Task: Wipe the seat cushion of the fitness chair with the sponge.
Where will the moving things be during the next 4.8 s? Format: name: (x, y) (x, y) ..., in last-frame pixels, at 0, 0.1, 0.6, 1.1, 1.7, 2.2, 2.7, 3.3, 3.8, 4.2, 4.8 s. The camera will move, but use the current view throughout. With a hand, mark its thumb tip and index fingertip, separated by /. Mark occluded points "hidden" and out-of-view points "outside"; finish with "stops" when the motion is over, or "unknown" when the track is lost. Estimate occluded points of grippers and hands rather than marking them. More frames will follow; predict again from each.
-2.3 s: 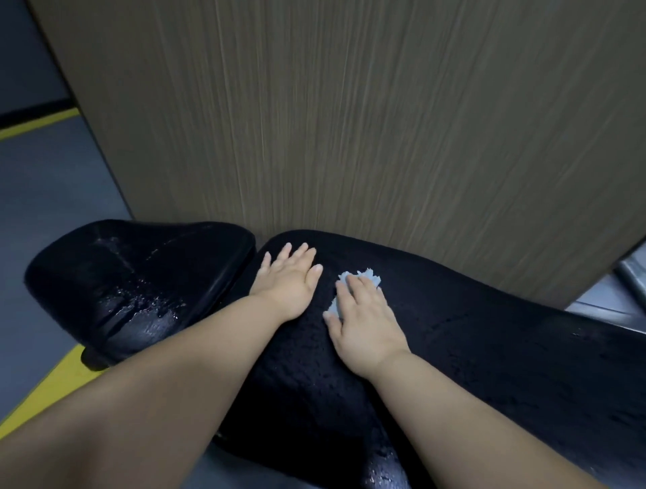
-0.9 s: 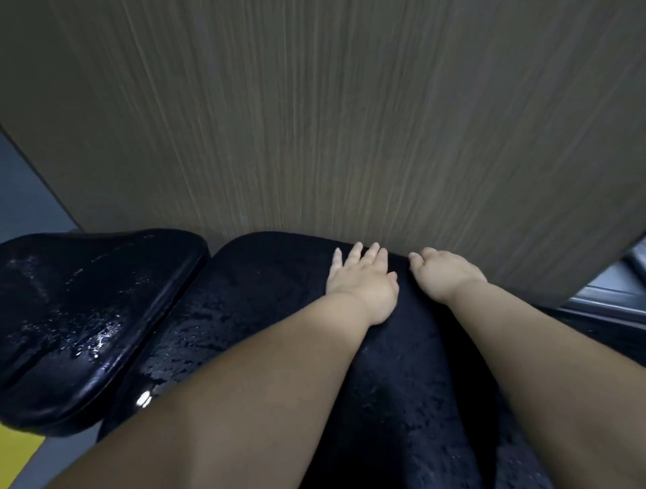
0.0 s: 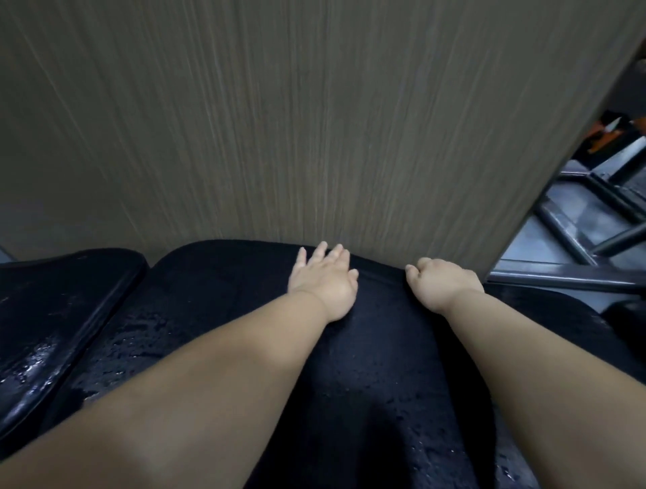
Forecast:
thin light blue sponge cloth: hidden hidden hidden hidden hidden hidden hidden hidden (618, 324) (641, 350) outside
left hand: (351, 263)/(342, 243) (389, 277)/(377, 254) (397, 281)/(387, 255) (398, 282)/(389, 255) (396, 283)/(387, 256) (399, 283)/(389, 256) (455, 301)/(441, 273) (463, 307)/(451, 276) (467, 308)/(454, 276) (463, 308)/(451, 276) (505, 350)/(478, 303)
right hand: (412, 261)/(418, 275) (436, 266)/(442, 280) (406, 261)/(408, 272) (494, 271)/(492, 282) (474, 271)/(473, 282) (463, 269)/(461, 279) (517, 276)/(514, 286) (585, 292)/(585, 300) (622, 328)/(635, 338) (618, 323)/(617, 331) outside

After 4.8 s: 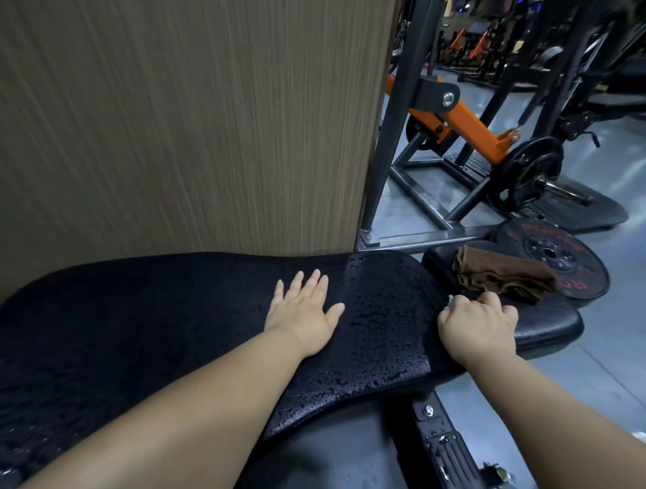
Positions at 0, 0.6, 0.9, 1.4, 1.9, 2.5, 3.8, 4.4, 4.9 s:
thin light blue sponge cloth: (450, 299) (455, 308) (466, 321) (469, 329) (480, 358) (414, 393) (396, 395) (379, 395) (322, 422)
left hand: (339, 299)/(323, 270) (355, 309)/(338, 279) (364, 325)/(344, 292) (367, 336)/(346, 300) (364, 350)/(348, 310) (348, 363)/(352, 322) (310, 383)/(321, 341) (311, 381)/(320, 340) (268, 394)/(275, 348)
right hand: (454, 303)/(457, 316) (460, 309)/(462, 317) (474, 325)/(475, 335) (478, 334)/(475, 343) (474, 366)/(491, 351) (395, 398)/(430, 388) (381, 408)/(401, 368) (372, 400)/(383, 343) (325, 398)/(300, 360)

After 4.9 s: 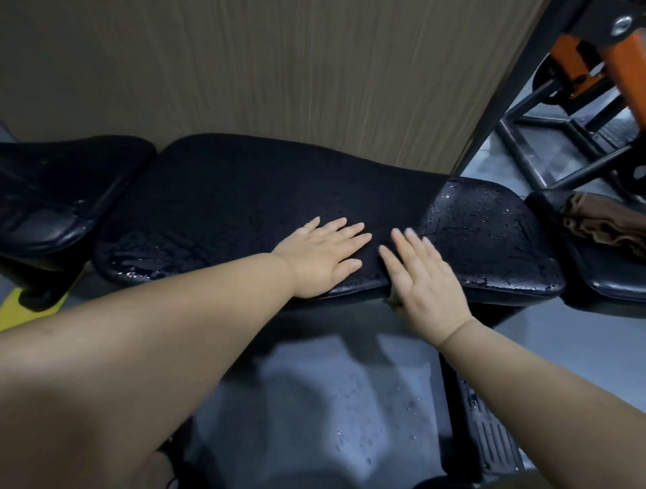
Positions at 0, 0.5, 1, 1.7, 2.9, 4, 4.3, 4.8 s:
thin light blue sponge cloth: (394, 297) (401, 291) (304, 298) (259, 299) (258, 294) (126, 268) (153, 269) (138, 272)
left hand: (359, 257)/(369, 228) (303, 250)/(313, 220) (293, 241)/(304, 217) (234, 253)/(241, 218) (178, 249)/(183, 214) (117, 266)/(84, 261) (142, 258)/(121, 297) (103, 261)/(62, 276)
right hand: (399, 283)/(389, 242) (410, 293)/(400, 247) (316, 289)/(305, 252) (267, 296)/(263, 256) (261, 322)/(261, 255) (136, 290)/(125, 222) (159, 327)/(139, 228) (184, 257)/(183, 217)

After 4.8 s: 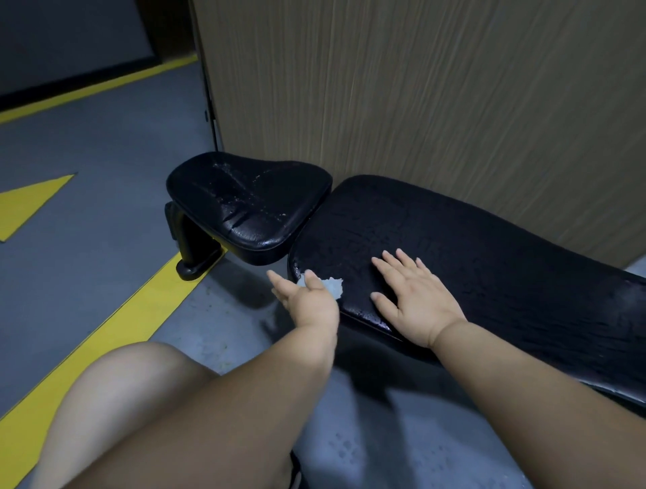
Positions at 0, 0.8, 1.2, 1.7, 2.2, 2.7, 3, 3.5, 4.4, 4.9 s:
thin light blue sponge cloth: (323, 287) (301, 263) (304, 245) (319, 233) (316, 230) (319, 220) (313, 202) (328, 182) (351, 171) (358, 183)
left hand: (305, 271)/(268, 274) (302, 262)/(284, 258) (301, 242)/(295, 241) (315, 229)/(309, 223) (313, 227)/(304, 229) (311, 216)/(306, 218) (307, 198)/(306, 201) (326, 175)/(327, 178) (346, 168)/(344, 175) (354, 180)/(344, 176)
right hand: (372, 289)/(373, 252) (371, 290)/(372, 257) (375, 290)/(371, 257) (375, 290)/(372, 257) (375, 290)/(371, 256) (354, 268)/(360, 235) (353, 265)/(357, 234) stops

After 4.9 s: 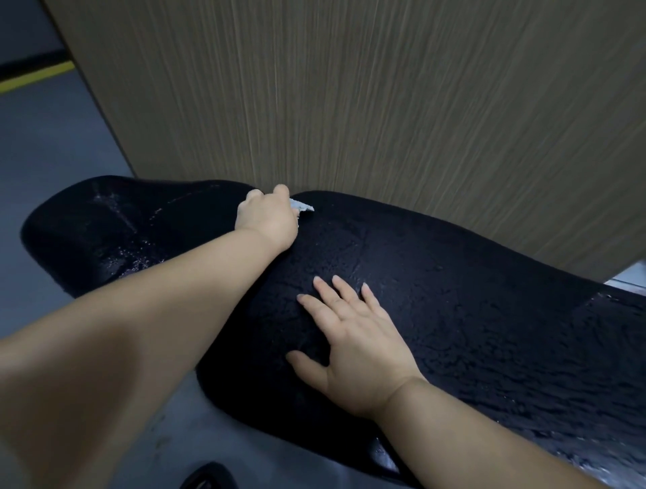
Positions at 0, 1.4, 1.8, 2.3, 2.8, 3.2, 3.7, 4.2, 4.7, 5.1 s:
thin light blue sponge cloth: (299, 207) (365, 204) (348, 192) (340, 193) hidden hidden hidden hidden hidden hidden
left hand: (292, 205)/(280, 199) (364, 203)/(373, 192) (337, 215)/(322, 183) (336, 217)/(320, 191) (392, 231)/(377, 207) (428, 260)/(402, 224) stops
right hand: (288, 351)/(297, 285) (372, 239)/(368, 206) (342, 207)/(341, 189) (342, 194)/(343, 188) (474, 222)/(484, 237) (413, 211)/(421, 212) (523, 240)/(536, 258) (508, 237)/(511, 252) (510, 229)/(518, 246) (577, 260)/(581, 275)

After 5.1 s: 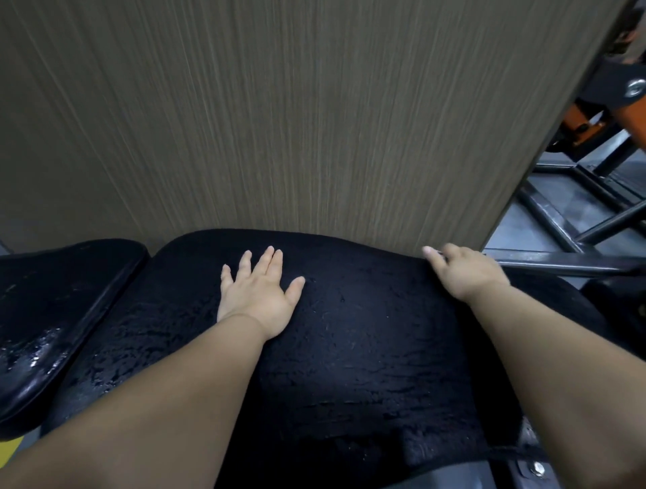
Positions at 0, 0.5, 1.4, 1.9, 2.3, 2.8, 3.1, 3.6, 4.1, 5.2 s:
thin light blue sponge cloth: hidden (399, 254) (441, 259) (542, 267) (518, 265) (581, 298) (632, 354) outside (633, 415) (589, 411)
left hand: (299, 273)/(277, 246) (300, 274)/(279, 248) (434, 325)/(413, 283) (435, 323)/(414, 280) (433, 325)/(412, 282) (432, 324)/(411, 282) (433, 325)/(410, 284) (451, 345)/(420, 302) (472, 355)/(441, 299) (469, 346)/(443, 294)
right hand: (428, 247)/(442, 258) (385, 249)/(407, 256) (429, 255)/(441, 258) (524, 261)/(550, 269) (502, 265)/(524, 265) (547, 303)/(588, 298) (581, 364)/(625, 360) (572, 416)/(613, 393) (603, 412)/(601, 407) (576, 425)/(538, 368)

